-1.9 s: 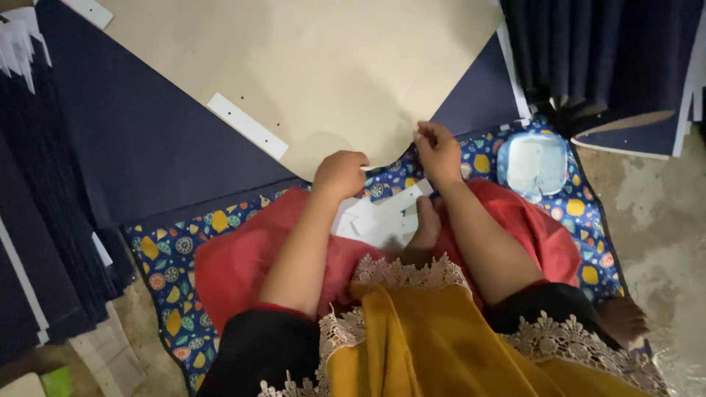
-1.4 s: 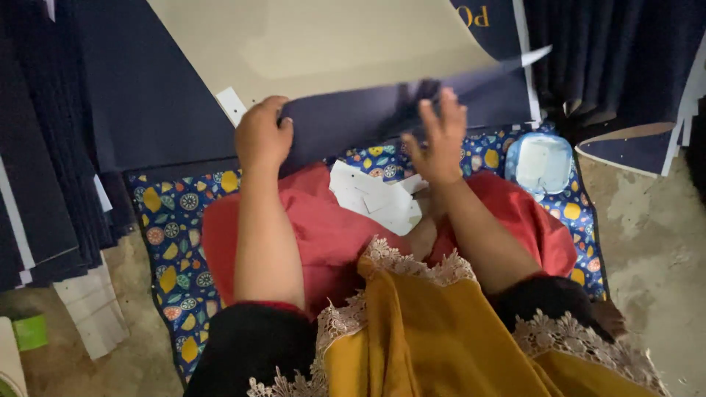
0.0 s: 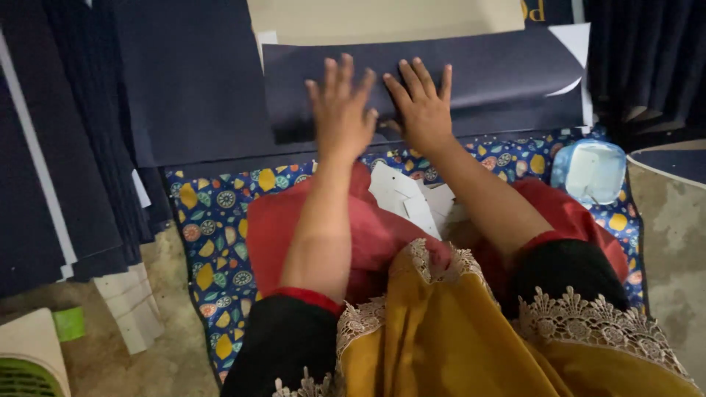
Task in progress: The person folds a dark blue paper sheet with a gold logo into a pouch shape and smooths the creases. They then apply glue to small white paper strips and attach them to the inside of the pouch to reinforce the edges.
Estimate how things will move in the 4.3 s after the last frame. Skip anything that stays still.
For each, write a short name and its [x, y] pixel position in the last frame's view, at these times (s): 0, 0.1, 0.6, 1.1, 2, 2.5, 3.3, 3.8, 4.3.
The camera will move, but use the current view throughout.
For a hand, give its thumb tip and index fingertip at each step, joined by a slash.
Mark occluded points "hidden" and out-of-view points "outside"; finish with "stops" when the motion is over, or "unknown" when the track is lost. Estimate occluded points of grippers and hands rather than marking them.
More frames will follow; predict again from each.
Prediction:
dark blue POLO paper sheet with beige reverse: [403, 55] [405, 57] [404, 55] [406, 53] [396, 52] [391, 69] [391, 71] [387, 71] [384, 74]
left hand: [374, 111]/[371, 70] [378, 125]/[377, 81] [365, 115]/[343, 80] [387, 116]/[391, 77] [400, 108]/[386, 77] [396, 117]/[377, 90] [396, 123]/[380, 92] [395, 124]/[379, 93] [384, 124]/[377, 95]
right hand: [386, 122]/[388, 76] [383, 122]/[381, 79] [457, 118]/[466, 85] [451, 95]/[466, 65] [529, 73]/[543, 57] [422, 121]/[420, 95] [417, 132]/[424, 99] [494, 100]/[510, 79] [393, 120]/[398, 91]

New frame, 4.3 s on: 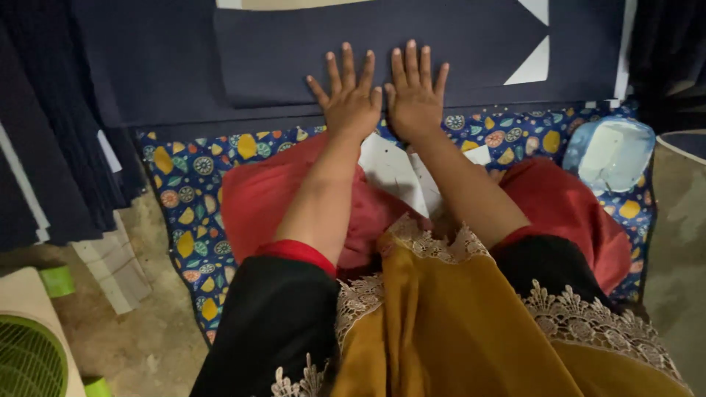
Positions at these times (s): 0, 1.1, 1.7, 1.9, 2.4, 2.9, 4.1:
dark blue POLO paper sheet with beige reverse: [381, 28] [383, 15] [395, 24] [375, 32] [353, 29] [343, 37] [342, 31]
left hand: [378, 90]/[371, 53] [340, 49]/[326, 16] [268, 84]/[258, 83] [234, 83]/[233, 94] [231, 89]/[227, 98] [231, 86]/[230, 104] [217, 84]/[212, 88]
right hand: [388, 85]/[397, 49] [393, 68]/[402, 34] [403, 61]/[418, 27] [375, 94]/[392, 62] [360, 88]/[375, 51] [353, 78]/[370, 41] [305, 63]/[306, 27]

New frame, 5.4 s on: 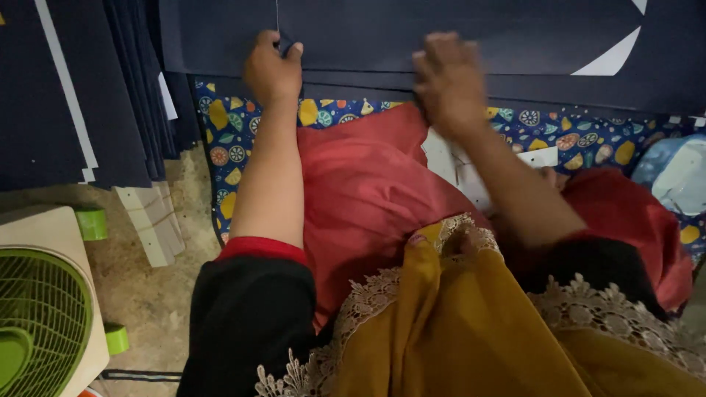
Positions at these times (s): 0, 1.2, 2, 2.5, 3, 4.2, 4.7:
dark blue POLO paper sheet with beige reverse: [452, 24] [614, 278] outside outside outside [544, 265] [547, 209]
left hand: [297, 45]/[278, 35] [516, 346]/[503, 333] outside outside outside outside/[264, 374] [553, 386]/[554, 352]
right hand: [429, 79]/[423, 57] [576, 306]/[586, 291] outside outside outside outside [542, 238]/[560, 180]

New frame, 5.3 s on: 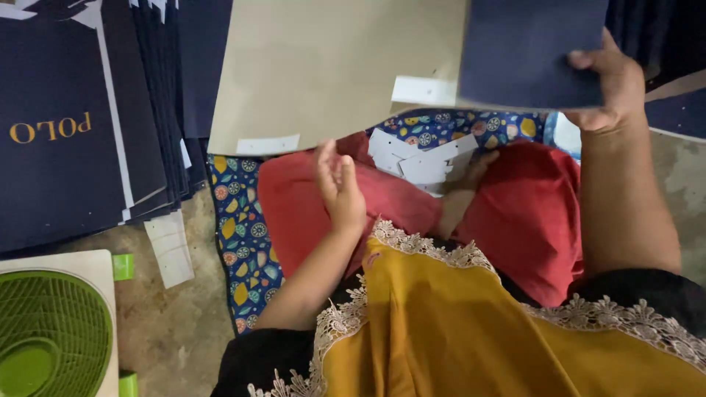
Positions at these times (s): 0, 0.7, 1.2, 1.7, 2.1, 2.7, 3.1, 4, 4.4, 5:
dark blue POLO paper sheet with beige reverse: [403, 50] [335, 79] [279, 111] [356, 95] [404, 75] [372, 99] [391, 94] [431, 125] [432, 126] [411, 137]
left hand: [344, 161]/[332, 143] [301, 142]/[270, 136] [376, 131]/[371, 139] [252, 74]/[204, 63] [216, 62]/[193, 57] [168, 134]/[168, 136] [182, 149]/[180, 142] [428, 190]/[473, 106] [447, 186]/[447, 138] [442, 217]/[432, 170]
right hand: [569, 117]/[572, 64] [518, 59]/[512, 28] [355, 129]/[343, 125] [515, 57]/[506, 44] [591, 54]/[572, 58] [538, 116]/[550, 111] [595, 96]/[607, 101] [560, 207]/[565, 193] [566, 196]/[582, 187] [461, 216]/[455, 179]

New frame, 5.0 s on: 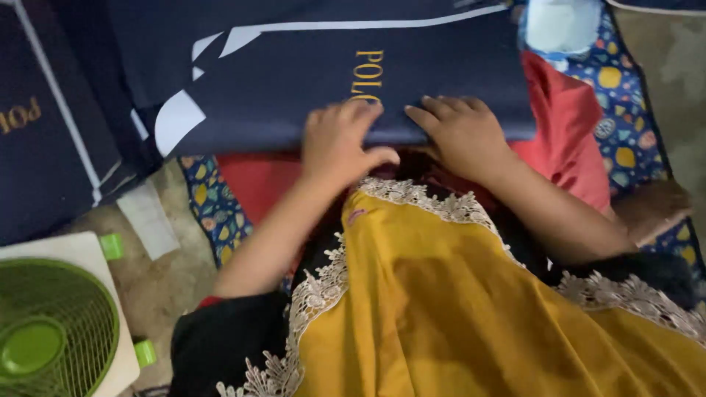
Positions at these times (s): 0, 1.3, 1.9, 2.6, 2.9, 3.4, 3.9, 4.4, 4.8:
dark blue POLO paper sheet with beige reverse: [353, 72] [336, 91] [348, 87] [346, 83] [353, 83] [346, 76] stops
left hand: [398, 155]/[380, 106] [172, 161]/[160, 149] [325, 157]/[323, 118] [329, 148]/[330, 118] [363, 136]/[361, 123] [360, 129]/[357, 117] [365, 130]/[362, 120] [374, 124]/[375, 113] [357, 135]/[350, 117]
right hand: [423, 152]/[411, 112] [365, 138]/[358, 110] [372, 140]/[369, 115] [370, 133]/[370, 121] [374, 133]/[372, 123] [448, 109]/[450, 92] [526, 83]/[537, 66] [420, 130]/[431, 89] [391, 114]/[394, 111]

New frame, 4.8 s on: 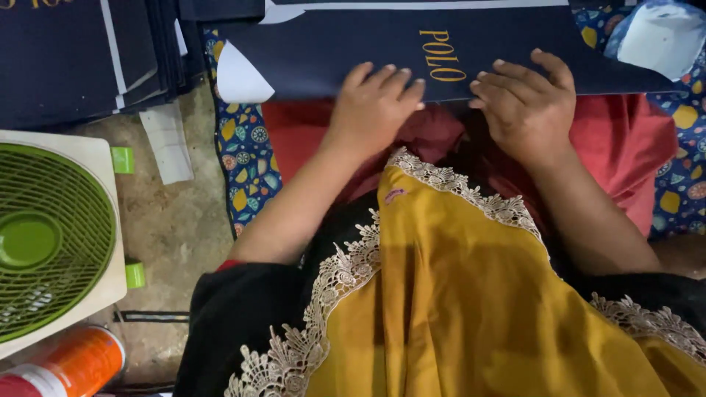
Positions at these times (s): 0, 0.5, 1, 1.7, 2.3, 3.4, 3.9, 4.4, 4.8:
dark blue POLO paper sheet with beige reverse: [430, 39] [429, 40] [404, 37] outside outside outside outside outside [69, 8]
left hand: [421, 105]/[420, 84] [284, 102]/[277, 93] [219, 103]/[224, 92] outside outside/[365, 11] [393, 28]/[373, 19] [284, 26]/outside [63, 100]/outside [187, 79]/[154, 73]
right hand: [470, 91]/[473, 88] [476, 86]/[480, 85] [533, 73]/[524, 71] [568, 81]/[572, 76] outside [566, 1]/[578, 3] outside [285, 42]/[279, 2] [225, 64]/[221, 37]

